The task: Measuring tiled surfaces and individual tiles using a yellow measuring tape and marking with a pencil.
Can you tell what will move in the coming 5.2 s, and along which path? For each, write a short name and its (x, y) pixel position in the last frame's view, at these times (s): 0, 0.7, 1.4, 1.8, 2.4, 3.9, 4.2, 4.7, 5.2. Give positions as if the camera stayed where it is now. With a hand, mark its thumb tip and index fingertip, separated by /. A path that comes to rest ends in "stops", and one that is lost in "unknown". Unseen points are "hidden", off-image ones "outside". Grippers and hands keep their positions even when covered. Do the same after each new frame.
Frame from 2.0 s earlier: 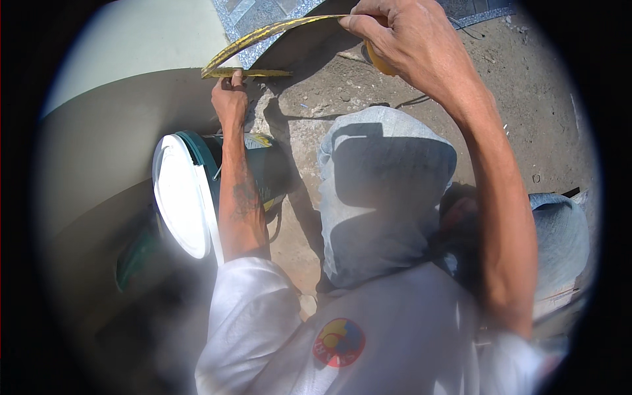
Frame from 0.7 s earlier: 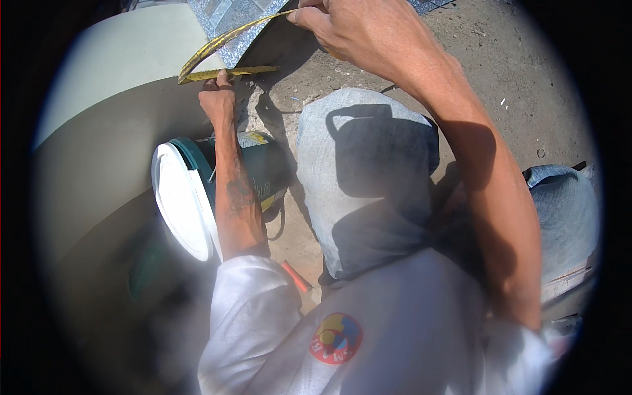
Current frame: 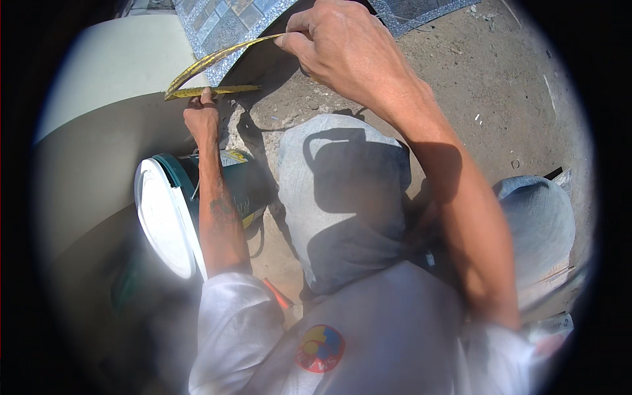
yellow measuring tape: (252, 41) (252, 44) (262, 46) (261, 44) (361, 57) (245, 54) (249, 53) (245, 49) (245, 47)
left hand: (207, 89)/(206, 96) (205, 92)/(208, 98) (210, 89)/(213, 96) (208, 89)/(212, 96) (219, 86)/(219, 85) (208, 92)/(211, 104) stops

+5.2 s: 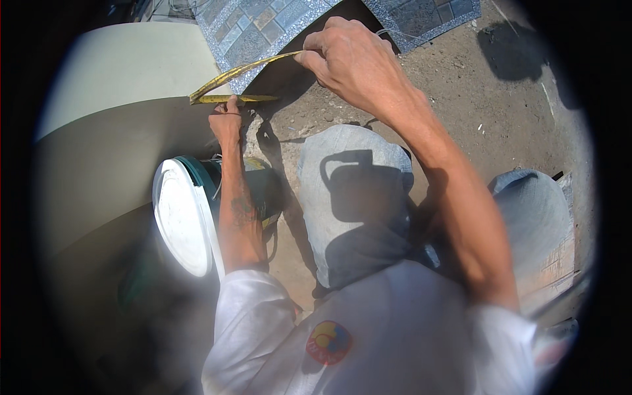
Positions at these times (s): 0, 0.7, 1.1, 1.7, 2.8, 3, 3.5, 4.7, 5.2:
yellow measuring tape: (272, 58) (278, 62) (443, 4) (624, 174) (566, 130) (566, 117) (550, 98) (561, 111) (526, 82)
blue-gray patterned square tile: (425, 14) (425, 14) (425, 14) (425, 14) (425, 14) (425, 14) (425, 14) (425, 14) outside
left hand: (234, 95)/(233, 109) (236, 93)/(234, 105) (275, 100)/(280, 93) unknown
right hand: (306, 56)/(315, 49) (309, 54)/(318, 51) (520, 15)/(527, 12) (591, 154)/(598, 114) (576, 92)/(562, 100) (577, 81)/(562, 89) (561, 60)/(546, 71) (568, 70)/(556, 82) (534, 45)/(518, 56)

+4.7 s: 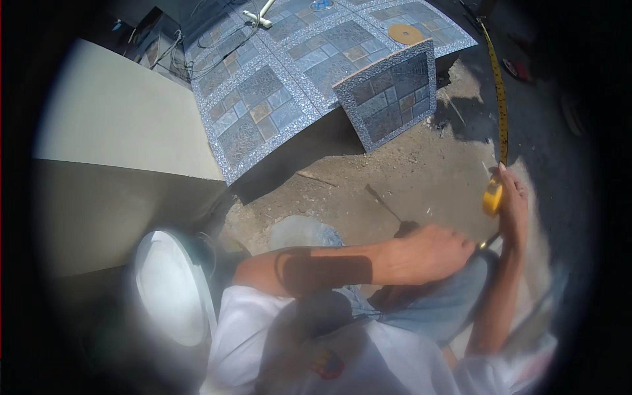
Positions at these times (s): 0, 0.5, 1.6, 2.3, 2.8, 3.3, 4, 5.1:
yellow measuring tape: (492, 197) (464, 186) (472, 179) (458, 142) (442, 101) (428, 108) (462, 80) (454, 85)
blue-gray patterned square tile: (389, 97) (404, 96) (425, 101) (392, 90) (406, 76) (397, 68) (394, 60) (393, 65)
left hand: (443, 266)/(455, 251) (369, 88)/(359, 70) (406, 59)/(391, 71) (354, 49)/(341, 57) (367, 29)/(362, 34) (370, 31)/(366, 27) (376, 51)/(377, 42) (363, 46)/(365, 40)
right hand: (500, 165)/(489, 174) (474, 158)/(460, 166) (486, 156)/(474, 159) (458, 120)/(447, 126) (445, 84)/(433, 90) (428, 92)/(419, 105) (453, 64)/(453, 73) (456, 66)/(460, 81)

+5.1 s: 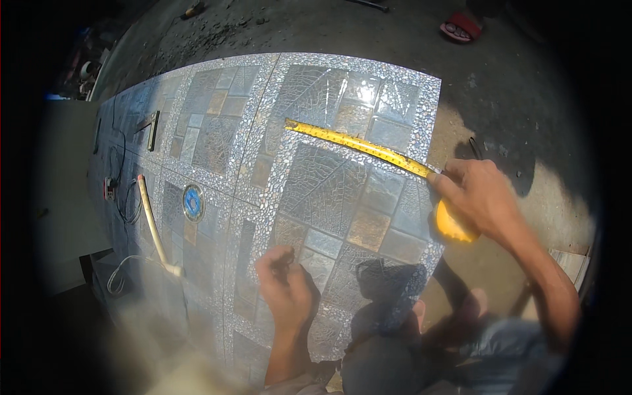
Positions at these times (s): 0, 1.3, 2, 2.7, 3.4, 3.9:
yellow measuring tape: (453, 222) (441, 222) stops
short orange pencil: hidden (364, 183) (376, 159) (376, 160) (377, 158) (373, 166)
left hand: (296, 260)/(288, 245) (370, 184)/(367, 161) (389, 163)/(390, 160) (392, 162)/(393, 164) (390, 162)/(392, 163) (386, 171)/(389, 172)
right hand: (442, 180)/(453, 188) (440, 175)/(443, 174) (440, 172)/(443, 171) stops

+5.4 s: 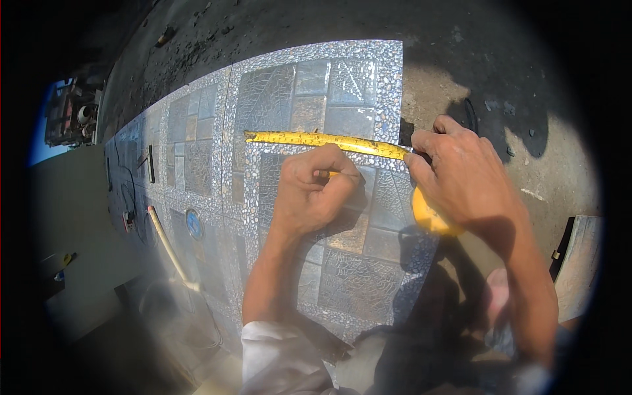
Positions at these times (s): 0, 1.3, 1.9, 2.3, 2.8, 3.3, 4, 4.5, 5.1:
yellow measuring tape: (431, 213) (461, 313) (454, 311) (445, 320) (434, 325) (431, 325) stops
short orange pencil: (334, 175) hidden hidden (314, 356) (305, 339) (322, 298) (329, 299) stops
left hand: (347, 172)/(351, 176) (392, 323)/(397, 322) (366, 336)/(374, 332) (283, 359)/(323, 337) (316, 337)/(310, 330) (333, 300)/(335, 299) (338, 300)/(341, 299) stops
right hand: (421, 157)/(427, 150) (430, 280)/(438, 280) (417, 289)/(429, 289) (411, 296)/(426, 292) stops

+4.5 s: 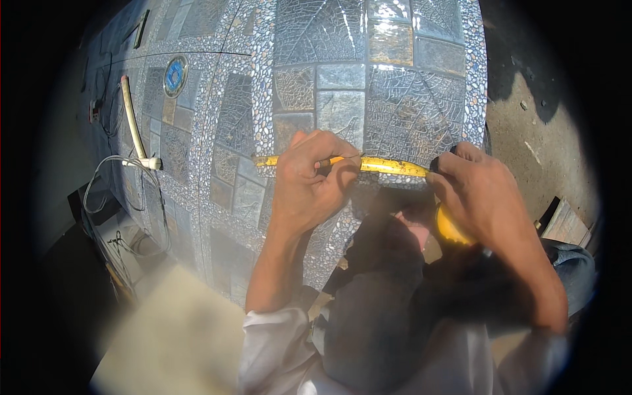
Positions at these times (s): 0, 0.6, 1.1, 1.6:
short orange pencil: (337, 160) (338, 158) (300, 142) (345, 224)
left hand: (352, 164)/(350, 163) (349, 168)/(349, 166) (317, 141)/(319, 143) (371, 227)/(362, 174)
right hand: (441, 181)/(452, 181) (440, 181)/(451, 179) (437, 182)/(445, 178) (452, 150)/(441, 117)

